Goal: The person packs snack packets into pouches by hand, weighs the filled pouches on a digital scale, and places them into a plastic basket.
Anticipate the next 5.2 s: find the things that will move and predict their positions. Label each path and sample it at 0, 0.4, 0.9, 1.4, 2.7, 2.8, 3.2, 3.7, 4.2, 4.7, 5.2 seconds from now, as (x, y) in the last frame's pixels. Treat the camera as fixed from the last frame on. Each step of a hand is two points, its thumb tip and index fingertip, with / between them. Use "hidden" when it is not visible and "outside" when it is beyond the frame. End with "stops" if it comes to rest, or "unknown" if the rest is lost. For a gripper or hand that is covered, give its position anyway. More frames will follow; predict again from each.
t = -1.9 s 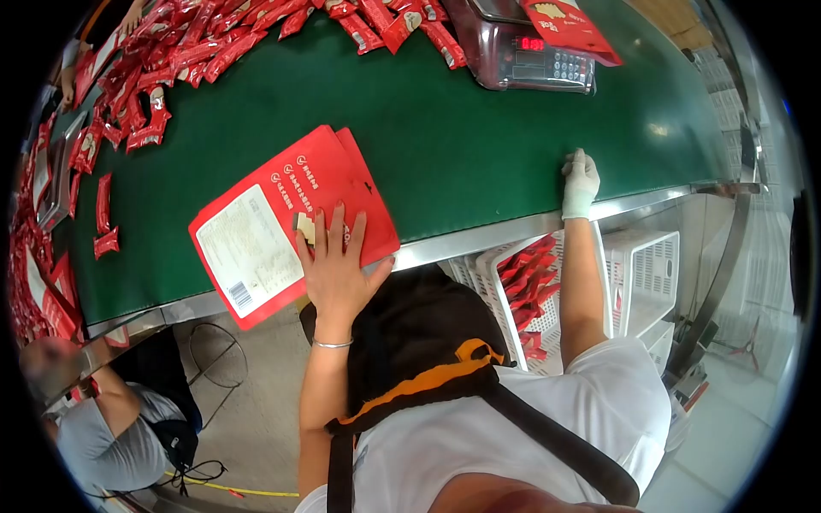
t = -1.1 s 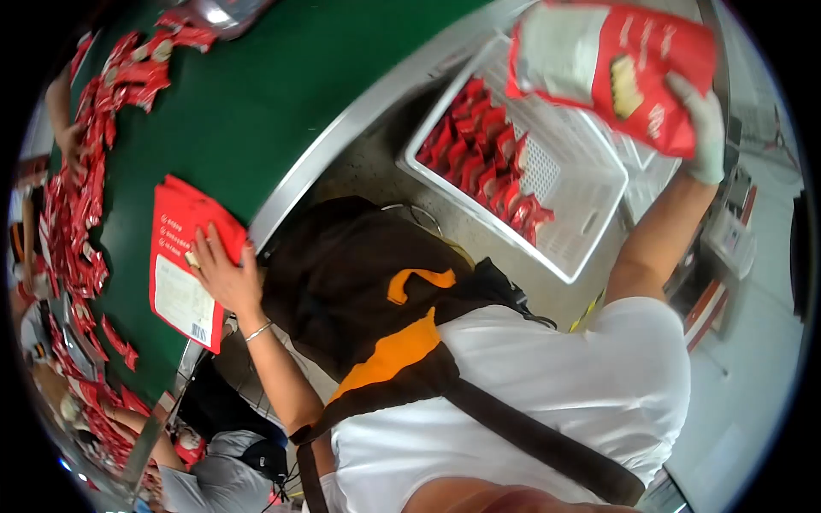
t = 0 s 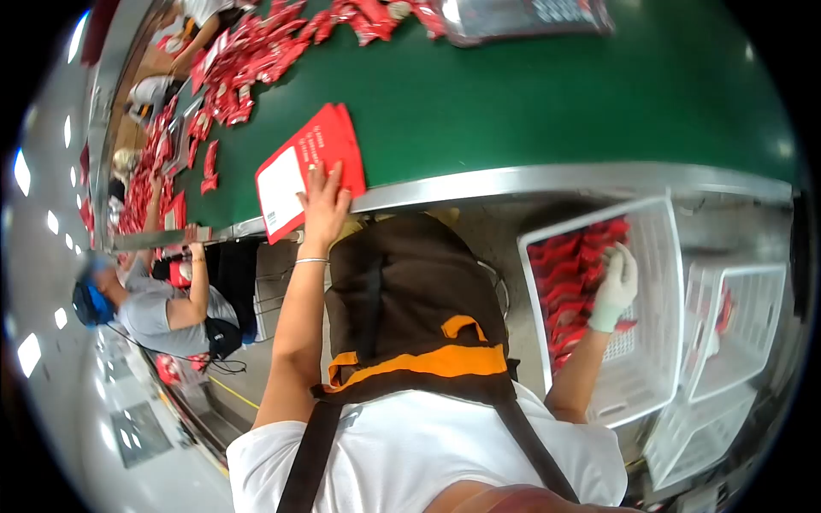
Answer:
handful of red snack packets: hidden (339, 15) (358, 39) (363, 55) hidden hidden hidden hidden hidden hidden hidden
red snack packet: hidden hidden hidden (322, 92) (322, 92) (322, 92) (322, 92) (387, 77) (316, 63) hidden hidden
left hand: (346, 186)/(338, 160) (355, 181)/(350, 153) (350, 179)/(343, 159) (341, 147)/(331, 141) (301, 132)/(301, 121) (306, 132)/(308, 127) (270, 155)/(263, 136) (290, 150)/(276, 131) (288, 151)/(277, 133) (286, 149)/(268, 129) (294, 147)/(285, 129)
right hand: (616, 250)/(614, 240) (350, 53)/(354, 21) (365, 50)/(361, 22) (365, 45)/(364, 27) (322, 174)/(312, 165) (323, 175)/(314, 165) (322, 173)/(316, 162) (447, 88)/(434, 58) (374, 66)/(365, 36) (324, 154)/(319, 154) (417, 15)/(415, 2)

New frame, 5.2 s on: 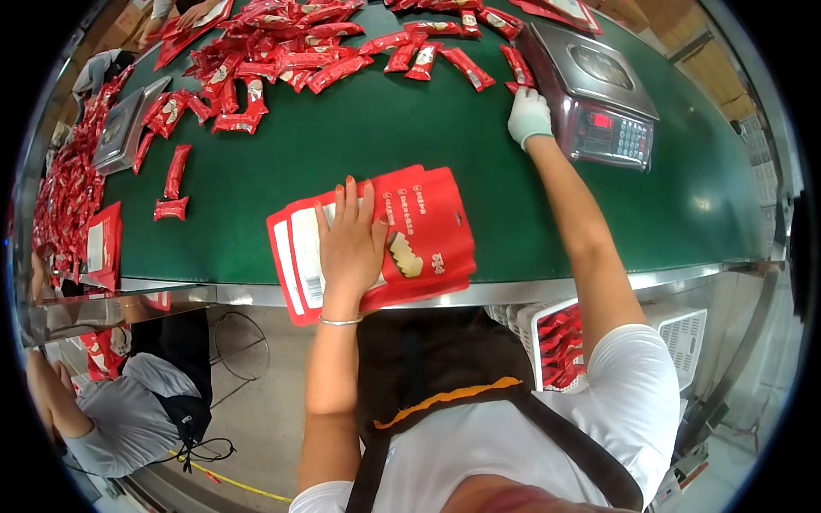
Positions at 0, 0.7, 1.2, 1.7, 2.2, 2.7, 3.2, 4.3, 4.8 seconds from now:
red snack pouch: (380, 240) (378, 242) (382, 245) (378, 244) (374, 232) (374, 244) (365, 246) (538, 105) (633, 106)
red snack packet: (517, 90) (483, 112) hidden hidden hidden hidden hidden hidden hidden
red snack packet: (466, 67) (473, 118) hidden hidden hidden hidden hidden hidden hidden
pair of red snack packets: (413, 58) (413, 58) (413, 58) (413, 58) (409, 63) (495, 220) hidden hidden hidden
left hand: (384, 214)/(366, 181) (377, 213)/(359, 179) (376, 212)/(357, 174) (380, 220)/(370, 183) (379, 218)/(370, 182) (383, 217)/(371, 181) (396, 219)/(377, 179) (488, 225)/(500, 184) (462, 284)/(449, 245)
right hand: (519, 99)/(520, 84) (494, 136)/(492, 99) (410, 224)/(390, 209) (442, 238)/(421, 203) (415, 53)/(430, 42) (502, 227)/(484, 202) (405, 223)/(388, 201) (581, 123)/(579, 103) (631, 191)/(612, 195)

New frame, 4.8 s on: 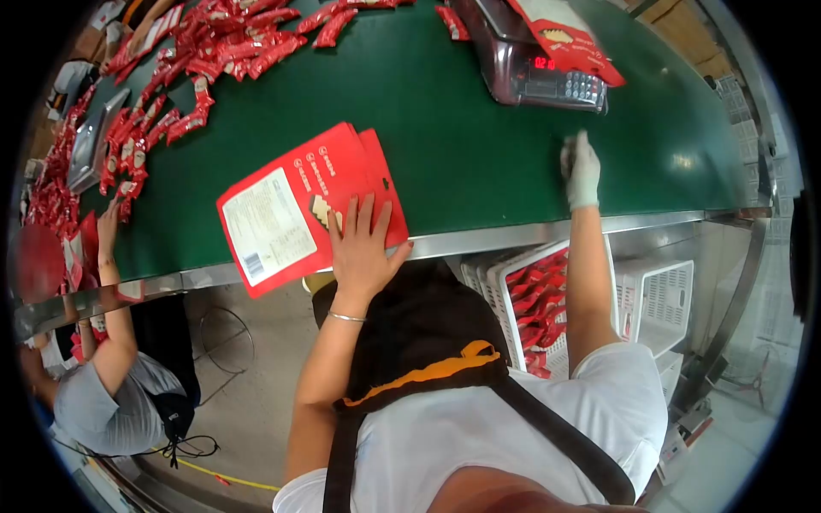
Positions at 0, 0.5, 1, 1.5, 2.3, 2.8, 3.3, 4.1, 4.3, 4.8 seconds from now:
red snack pouch: (564, 32) (564, 32) (684, 235) (578, 355) hidden hidden hidden hidden hidden hidden
stack of empty red pouches: (316, 212) (316, 212) (316, 212) (316, 212) (307, 205) (312, 217) (312, 217) (312, 217) (312, 217) (298, 217)
pile of red snack packets: hidden hidden hidden hidden (242, 40) (242, 40) (253, 59) (419, 106) (423, 111) (445, 107)
left hand: (404, 238)/(386, 200) (404, 237)/(386, 200) (399, 237)/(389, 199) (379, 237)/(364, 201) (288, 229)/(263, 208) (172, 133)/(160, 137) (211, 39)/(215, 40) (361, 71)/(345, 59) (344, 120)/(330, 86) (345, 250)/(330, 214)
right hand: (582, 129)/(563, 136) (584, 152)/(565, 152) (720, 212)/(716, 198) (581, 347)/(579, 355) (576, 271)/(581, 261) (388, 45)/(396, 30) (246, 25)/(240, 24) (416, 54)/(396, 54) (432, 43)/(420, 35) (388, 145)/(366, 119)

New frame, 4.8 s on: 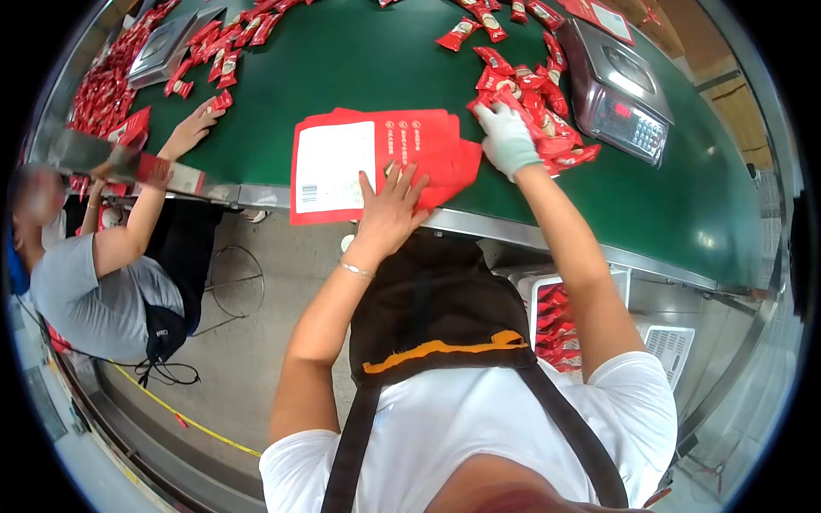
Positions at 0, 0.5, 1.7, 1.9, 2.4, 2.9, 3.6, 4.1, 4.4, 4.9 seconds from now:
red snack pouch: (376, 164) (362, 171) (364, 169) (361, 168) (416, 162) (414, 168) (406, 168) stops
stack of empty red pouches: (387, 168) (369, 177) stops
handful of red snack packets: (488, 103) (442, 143) (482, 178) (484, 168) hidden hidden hidden hidden hidden hidden
handful of red snack packets: hidden hidden hidden hidden hidden (528, 149) (528, 149) (551, 140) hidden hidden
left hand: (427, 211)/(424, 174) (418, 213)/(430, 179) (433, 182)/(427, 151) (424, 185)/(415, 173) (483, 192)/(476, 193) (406, 122)/(397, 121) (399, 141)/(394, 106) (402, 143)/(391, 108) (403, 141)/(393, 104) (414, 146)/(407, 114)
right hand: (489, 133)/(477, 104) (452, 136)/(452, 123) (498, 200)/(489, 168) (495, 195)/(489, 157) (436, 176)/(412, 152) (431, 175)/(415, 150) (483, 157)/(481, 133) (554, 163)/(556, 136) (485, 173)/(475, 146) (543, 131)/(552, 111)

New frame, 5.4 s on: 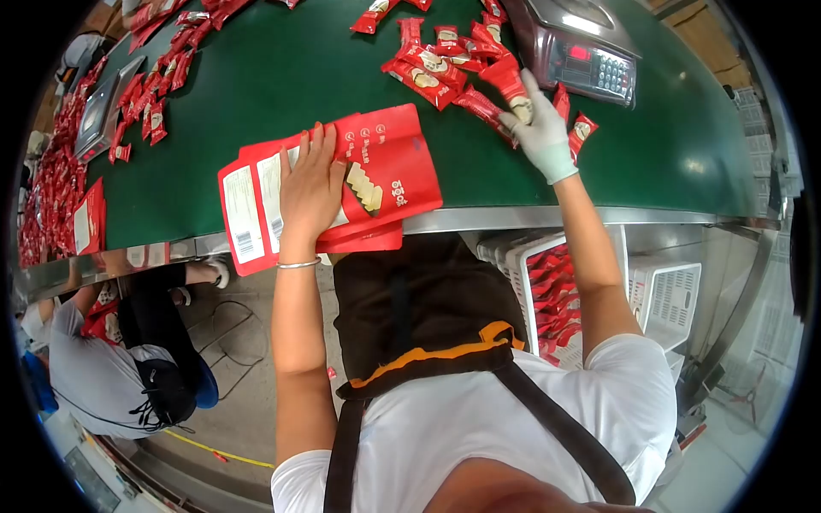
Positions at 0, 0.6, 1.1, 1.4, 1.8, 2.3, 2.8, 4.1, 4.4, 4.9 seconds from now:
red snack pouch: (349, 180) (346, 177) (341, 179) (344, 180) (344, 178) (336, 181) (330, 181) (591, 24) (473, 126) (650, 36)
red snack pouch: hidden hidden hidden hidden hidden hidden hidden outside (345, 130) (298, 199)
stack of empty red pouches: (310, 206) (310, 206) (310, 206) (310, 206) (310, 206) (310, 206) (310, 206) outside (389, 155) (324, 180)
handful of red snack packets: (503, 95) (483, 120) hidden hidden hidden hidden hidden hidden hidden hidden
left hand: (340, 156)/(329, 125) (330, 157)/(320, 124) (334, 159)/(324, 119) (339, 161)/(330, 124) (340, 163)/(330, 128) (346, 162)/(331, 124) (352, 162)/(334, 124) (380, 175)/(353, 137) (410, 151)/(423, 137) (336, 205)/(350, 189)
right hand: (497, 115)/(518, 72) (499, 146)/(490, 99) (356, 164)/(333, 143) (388, 179)/(375, 159) (543, 96)/(571, 89) (381, 146)/(367, 147) (352, 174)/(341, 166) (612, 35)/(604, 31) (535, 143)/(523, 126) (700, 77)/(700, 66)

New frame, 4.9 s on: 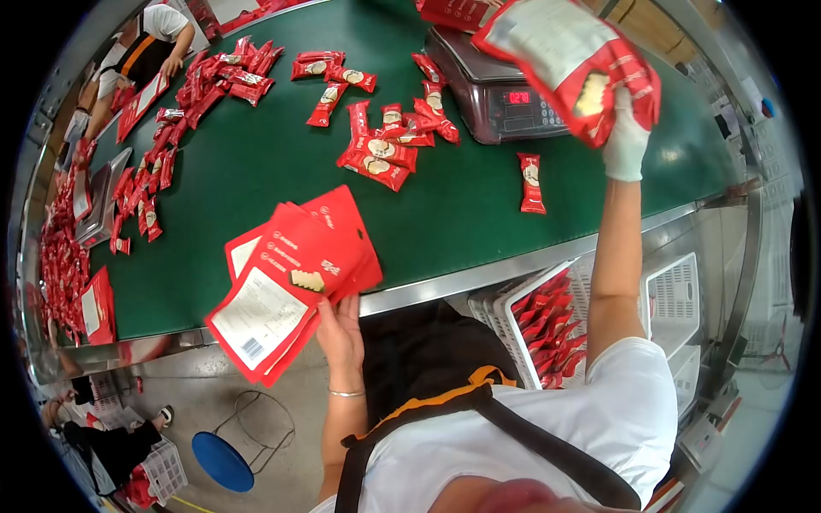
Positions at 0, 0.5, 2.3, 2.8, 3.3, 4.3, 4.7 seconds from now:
red snack pouch: (568, 62) (605, 63) (687, 266) (605, 372) (566, 349) hidden hidden
red snack pouch: (282, 292) (289, 284) (292, 259) (270, 244) (267, 239) (282, 279) (279, 278)
stack of empty red pouches: (301, 273) (304, 258) (288, 255) (257, 240) (256, 236) (281, 286) (289, 285)
handful of red snack packets: (377, 160) (377, 160) (377, 160) (377, 160) (377, 160) (355, 153) (367, 166)
left hand: (315, 295)/(326, 278) (332, 321)/(298, 269) (257, 294)/(232, 285) (250, 290)/(229, 286) (241, 302)/(217, 295) (356, 284)/(344, 263) (342, 245)/(323, 251)
right hand: (625, 83)/(624, 70) (639, 82)/(631, 75) (707, 256)/(703, 246) (612, 370)/(612, 370) (561, 350)/(561, 347) (371, 173)/(357, 149) (386, 202)/(366, 171)

